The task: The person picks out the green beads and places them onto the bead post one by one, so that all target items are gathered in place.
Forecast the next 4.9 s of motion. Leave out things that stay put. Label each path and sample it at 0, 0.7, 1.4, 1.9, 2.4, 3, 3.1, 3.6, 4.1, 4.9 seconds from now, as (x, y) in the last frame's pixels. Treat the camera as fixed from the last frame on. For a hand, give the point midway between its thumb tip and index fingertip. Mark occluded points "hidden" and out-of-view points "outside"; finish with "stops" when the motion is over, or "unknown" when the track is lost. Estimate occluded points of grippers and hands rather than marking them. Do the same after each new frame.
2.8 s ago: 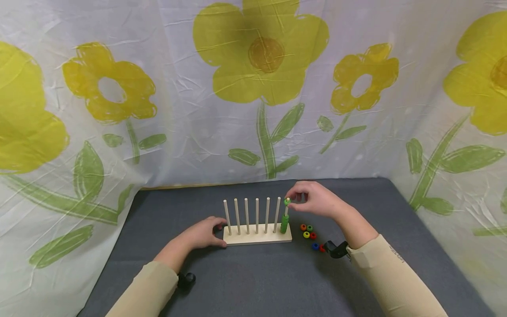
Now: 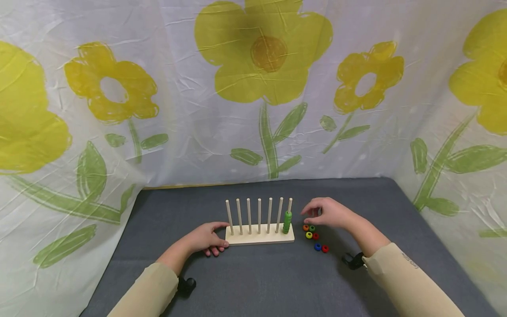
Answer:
green bead: (312, 228) (312, 228) (312, 229) (311, 222) (310, 213) (306, 201) (305, 200) (297, 198) (292, 199) (290, 209)
right hand: (296, 218) (306, 226) (304, 228) (304, 222) (302, 213) (299, 202) (298, 201) (291, 198) (285, 199) (283, 209)

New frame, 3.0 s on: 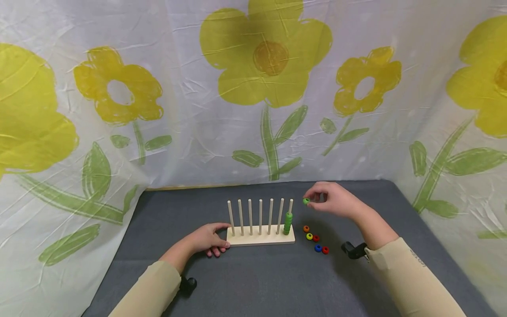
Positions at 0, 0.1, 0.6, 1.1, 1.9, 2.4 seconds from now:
green bead: (306, 201) (305, 200) (298, 198) (292, 198) (290, 209) (290, 213)
right hand: (299, 203) (298, 201) (292, 199) (286, 200) (284, 210) (284, 213)

